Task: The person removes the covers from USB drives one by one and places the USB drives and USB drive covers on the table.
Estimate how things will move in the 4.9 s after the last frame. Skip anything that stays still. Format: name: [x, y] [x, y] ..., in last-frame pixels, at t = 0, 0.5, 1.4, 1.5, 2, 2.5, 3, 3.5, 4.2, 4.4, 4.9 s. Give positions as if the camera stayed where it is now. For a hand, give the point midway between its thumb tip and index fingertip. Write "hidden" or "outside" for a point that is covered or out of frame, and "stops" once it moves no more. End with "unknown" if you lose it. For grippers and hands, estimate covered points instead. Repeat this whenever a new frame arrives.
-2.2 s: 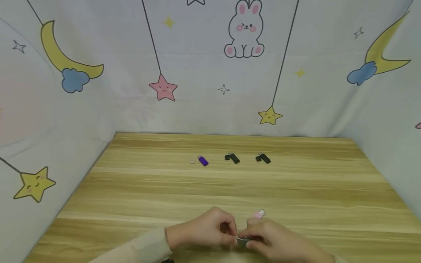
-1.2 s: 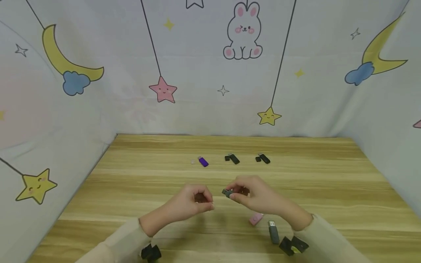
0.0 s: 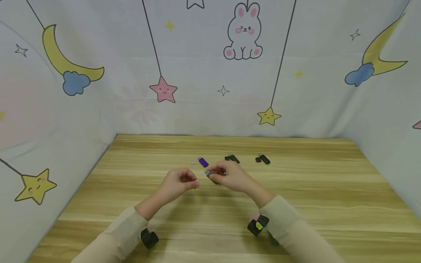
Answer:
gray USB drive: [211, 176] [210, 177] [208, 180] stops
left hand: [194, 182] [192, 179] [194, 179] [194, 180] [194, 180] [195, 180] [194, 180] [194, 180] [195, 180] [195, 179] [199, 172]

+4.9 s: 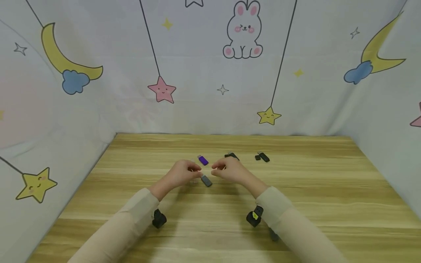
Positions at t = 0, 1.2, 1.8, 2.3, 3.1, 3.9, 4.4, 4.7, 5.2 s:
left hand: [199, 171] [228, 192] [239, 205] [248, 213] [250, 215] stops
right hand: [209, 169] [238, 190] [247, 200] [251, 205] [252, 208] [252, 210] stops

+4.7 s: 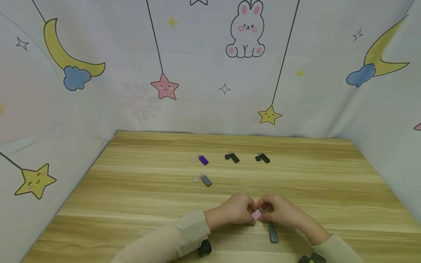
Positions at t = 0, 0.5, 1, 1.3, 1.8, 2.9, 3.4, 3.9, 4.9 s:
clear USB cap: [261, 210] [262, 212] [262, 209] [261, 207] [256, 203] [253, 203] [249, 203] [248, 206] [245, 208]
left hand: [251, 217] [253, 215] [252, 214] [251, 212] [249, 209] [245, 206] [244, 204] [246, 206] [243, 208]
right hand: [252, 212] [254, 212] [252, 210] [250, 208] [248, 206] [245, 205] [244, 209] stops

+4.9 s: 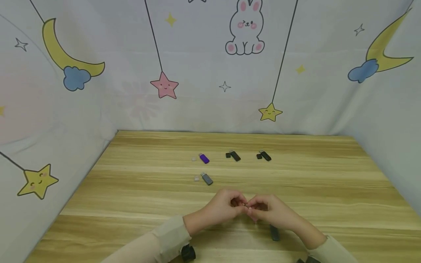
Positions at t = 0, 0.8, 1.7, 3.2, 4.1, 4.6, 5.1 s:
pink USB drive: [252, 215] [251, 214] [251, 214] [251, 183] [246, 166] stops
clear USB cap: [246, 206] [246, 211] [243, 210] [235, 182] [235, 164] stops
left hand: [243, 207] [243, 211] [240, 210] [231, 182] [230, 165] stops
right hand: [243, 209] [243, 213] [241, 213] [243, 182] [237, 161] [236, 159] [236, 163]

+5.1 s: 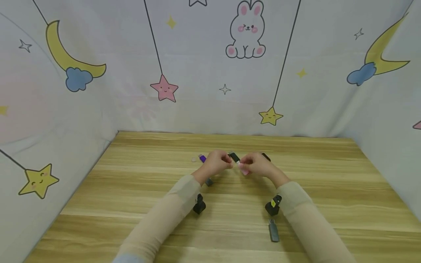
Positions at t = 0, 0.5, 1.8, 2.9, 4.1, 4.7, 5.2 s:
left hand: [228, 164] [228, 168] [228, 170] [228, 160] [256, 179] [264, 198] [266, 212]
right hand: [236, 164] [236, 169] [236, 170] [240, 164] [268, 192] [271, 208] [269, 219]

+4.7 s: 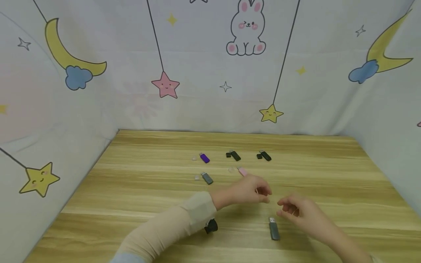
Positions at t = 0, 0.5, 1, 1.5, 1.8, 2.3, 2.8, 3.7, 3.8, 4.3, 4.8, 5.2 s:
gray USB drive with clear cap: [274, 229] [274, 229] [274, 229] [273, 228] [273, 228] [273, 225] [273, 226] [272, 223] [271, 222] [262, 216] [252, 217] [246, 220]
left hand: [265, 196] [267, 210] [266, 213] [266, 215] [266, 217] [266, 220] [264, 222] [261, 221] [260, 221] [254, 216] [244, 217] [238, 220]
right hand: [272, 207] [270, 218] [270, 222] [267, 224] [266, 225] [267, 226] [267, 228] [264, 226] [263, 224] [255, 217] [246, 219] [239, 221]

